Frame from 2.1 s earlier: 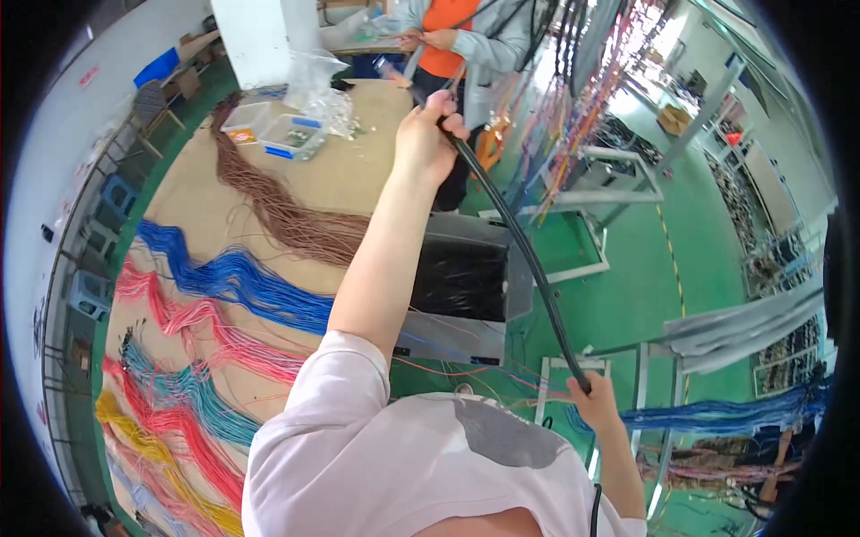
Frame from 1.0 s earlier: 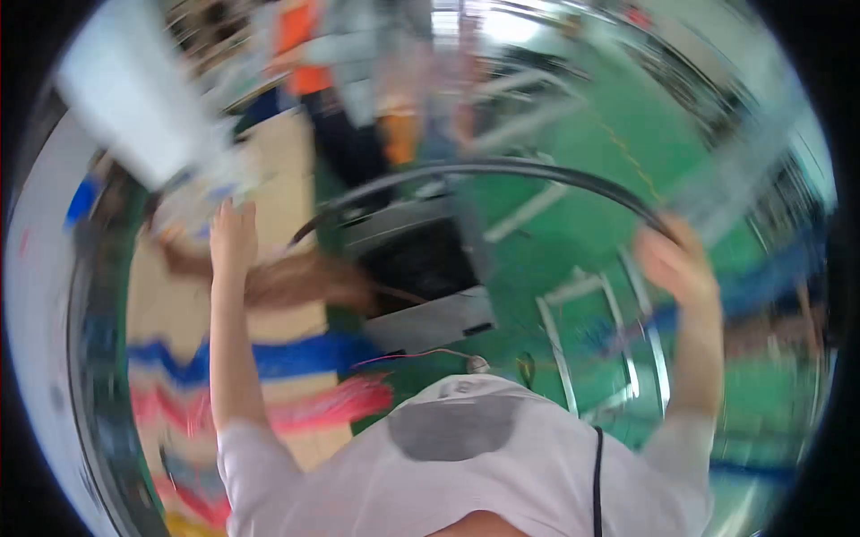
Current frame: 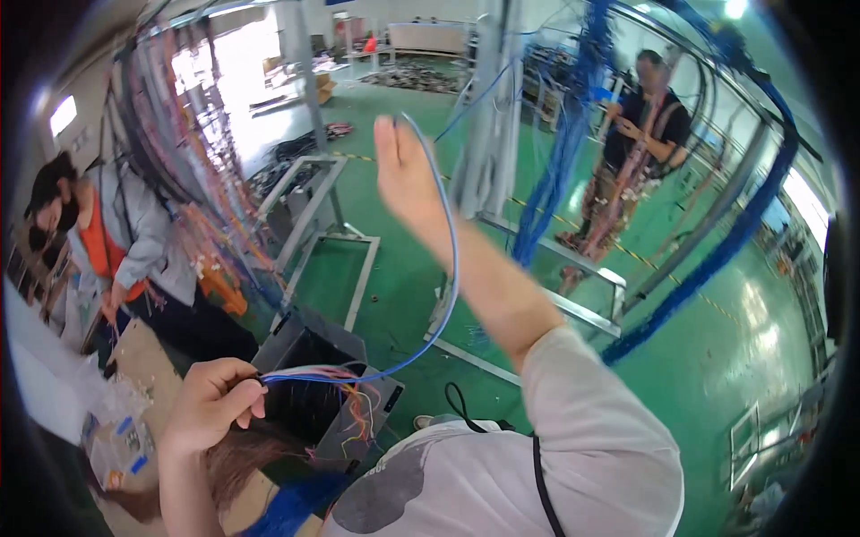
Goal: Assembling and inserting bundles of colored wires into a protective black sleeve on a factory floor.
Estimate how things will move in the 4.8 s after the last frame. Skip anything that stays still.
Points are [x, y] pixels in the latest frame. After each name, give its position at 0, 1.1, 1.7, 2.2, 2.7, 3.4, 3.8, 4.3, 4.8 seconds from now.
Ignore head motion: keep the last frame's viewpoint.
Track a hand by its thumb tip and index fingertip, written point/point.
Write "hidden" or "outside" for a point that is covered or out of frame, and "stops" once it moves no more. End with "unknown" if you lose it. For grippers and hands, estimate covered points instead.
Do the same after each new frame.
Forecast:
black-sleeved wire harness: [316, 377] [111, 200] [148, 163] hidden hidden hidden hidden hidden hidden
bunch of mixed colored wires: hidden hidden hidden hidden hidden [244, 500] [263, 484] [274, 490] [228, 519]
left hand: [260, 391]/[266, 388] [118, 64]/[117, 85] [114, 47]/[103, 62] [304, 451]/[303, 450] outside [257, 501]/[250, 500] [340, 535]/[342, 526] [309, 524]/[311, 516] outside/[359, 532]
right hand: [377, 138]/[386, 150] [189, 117]/[191, 112] [162, 56]/[165, 53] [189, 313]/[186, 307] [262, 512]/[253, 506] [224, 498]/[229, 493] [261, 490]/[265, 487] [281, 495]/[287, 495] [215, 506]/[222, 514]

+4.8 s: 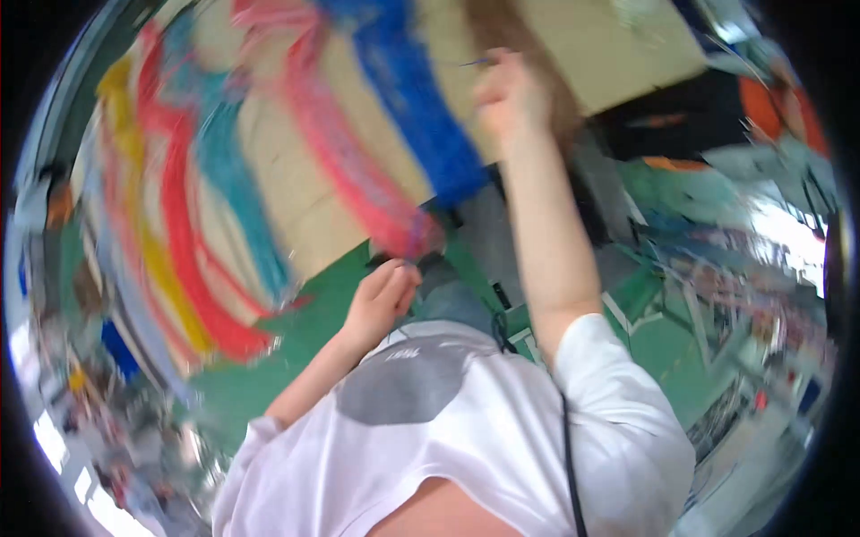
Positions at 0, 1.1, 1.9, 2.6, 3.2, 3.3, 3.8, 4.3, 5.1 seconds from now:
bunch of mixed colored wires: [481, 63] [450, 182] [390, 171] [349, 160] [303, 238] [317, 222] [328, 220] [298, 234] [299, 251]
left hand: [401, 266]/[413, 282] [351, 202]/[361, 197] [360, 222]/[378, 224] [309, 272]/[340, 265] [259, 274]/[284, 256] [277, 269]/[303, 267] [295, 259]/[288, 264] [282, 243]/[294, 247] [289, 253]/[307, 253]
right hand: [510, 56]/[494, 60] [415, 227]/[411, 228] [356, 169]/[354, 202] [327, 141]/[324, 173] [288, 236]/[283, 254] [307, 221]/[304, 238] [320, 232]/[333, 234] [295, 262]/[304, 261] [289, 268]/[289, 280]

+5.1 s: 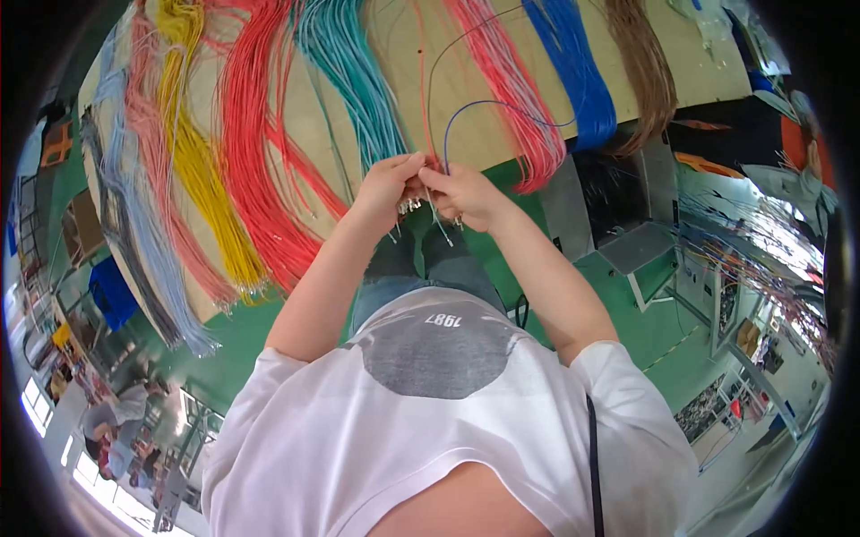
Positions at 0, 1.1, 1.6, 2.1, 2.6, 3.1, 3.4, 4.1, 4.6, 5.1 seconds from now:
bunch of mixed colored wires: [437, 154] [419, 154] [356, 128] [318, 175] [327, 179] [298, 224] [287, 224] [284, 211] stops
left hand: [419, 154]/[436, 161] [304, 176]/[292, 174] [304, 173]/[304, 181] [314, 212]/[320, 211] [252, 213]/[250, 216] [223, 226]/[224, 227] [264, 212]/[272, 214] [205, 255]/[206, 263] [210, 255]/[211, 261] [208, 264]/[207, 268]
right hand: [424, 169]/[419, 184] [411, 151]/[423, 191] [345, 129]/[339, 153] [305, 181]/[311, 198] [318, 186]/[327, 209] [287, 232]/[290, 255] [276, 230]/[287, 243] [281, 217]/[288, 235] [281, 217]/[288, 233] [285, 220]/[294, 237]

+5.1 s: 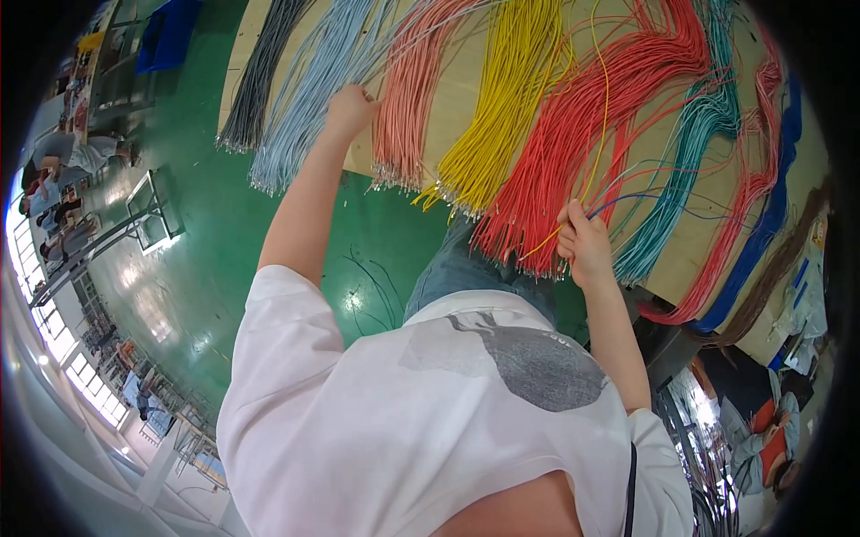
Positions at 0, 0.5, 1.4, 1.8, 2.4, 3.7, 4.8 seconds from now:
bunch of mixed colored wires: [591, 205] [592, 208] [593, 207] [591, 206] [690, 322] [688, 426] [697, 398]
left hand: [378, 104]/[365, 104] [379, 99]/[368, 97] [266, 85]/[260, 86] [262, 84]/[255, 92] [657, 312]/[645, 326] [679, 436]/[703, 435] [682, 406]/[676, 405]
right hand: [576, 201]/[566, 220] [578, 202]/[567, 221] [579, 204]/[571, 223] [577, 199]/[567, 219] [688, 333]/[665, 352] [675, 437]/[674, 430] [502, 507]/[496, 504]

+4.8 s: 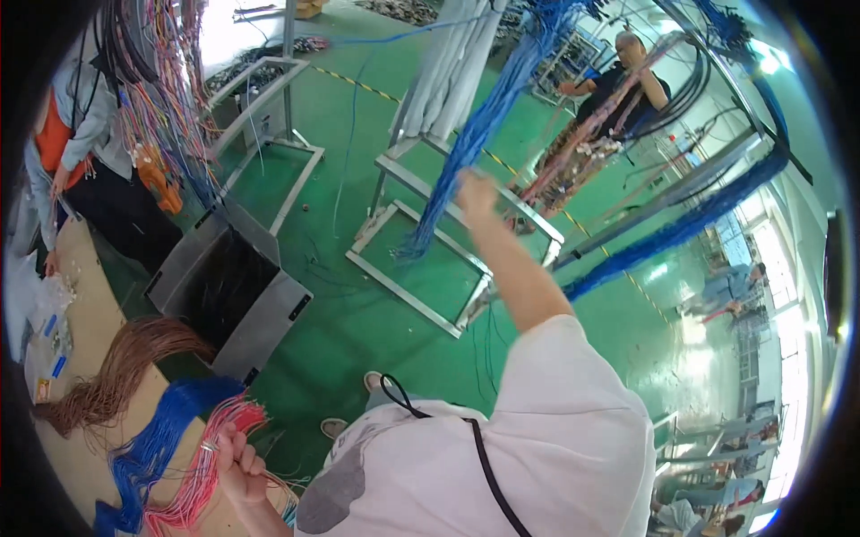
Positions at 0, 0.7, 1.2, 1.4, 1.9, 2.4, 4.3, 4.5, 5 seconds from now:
bunch of mixed colored wires: [222, 454] [265, 406] [258, 399] [256, 409] [256, 443] [251, 440] [216, 364] [213, 338] [125, 395]
long blue wire: [403, 32] [403, 32] [440, 25] [420, 27] [363, 66] hidden [392, 119] [355, 171] [234, 363]
left hand: [228, 421]/[238, 424] [274, 380]/[289, 395] [258, 384]/[276, 396] [255, 392]/[273, 403] [255, 423]/[274, 432] [255, 421]/[273, 431] [227, 344]/[260, 345] [209, 303]/[251, 306] [108, 371]/[122, 372]
right hand: [480, 176]/[486, 180] [431, 198]/[432, 207] [471, 16]/[464, 25] [387, 38]/[386, 34] [292, 94]/[295, 94] [347, 148]/[337, 128] [342, 155]/[345, 149] [296, 290]/[299, 280] [319, 379]/[334, 378]

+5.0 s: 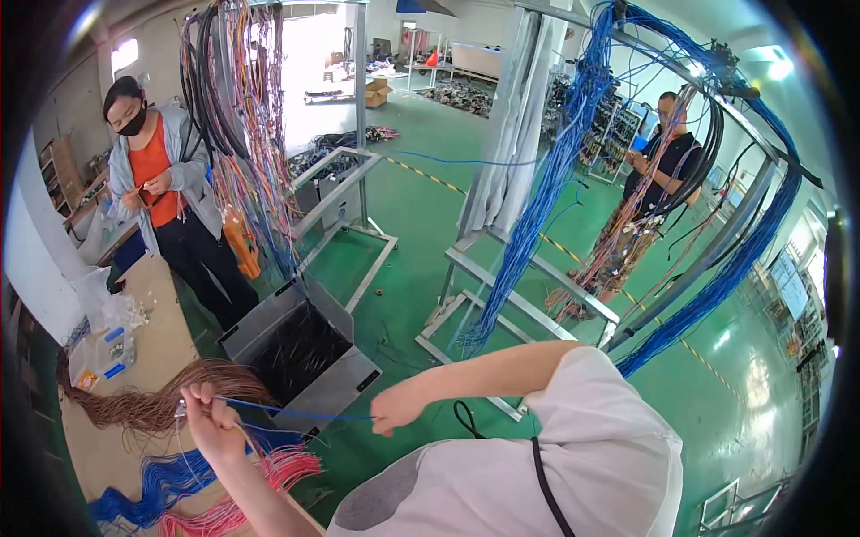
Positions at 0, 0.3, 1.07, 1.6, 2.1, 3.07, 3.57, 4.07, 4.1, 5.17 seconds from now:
bunch of mixed colored wires: [195, 411] [192, 440] [245, 457] [265, 429] [258, 433] [267, 455] [258, 419] [285, 407] [291, 407] [236, 367]
long blue wire: [302, 412] [329, 390] [301, 354] [281, 325] hidden hidden hidden hidden hidden hidden
left hand: [184, 388]/[198, 392] [175, 427]/[185, 426] [241, 431]/[257, 439] [266, 407]/[283, 416] [279, 422]/[290, 434] [285, 450]/[292, 450] [267, 416]/[271, 417] [286, 408]/[295, 409] [290, 409]/[299, 410] [237, 372]/[254, 371]
right hand: [378, 433]/[392, 436] [383, 260]/[391, 237] [328, 258]/[332, 260] [266, 253]/[274, 231] [211, 400]/[212, 415] [265, 447]/[270, 446] [253, 410]/[263, 413] [316, 361]/[319, 366] [325, 356]/[324, 357] [252, 276]/[256, 283]

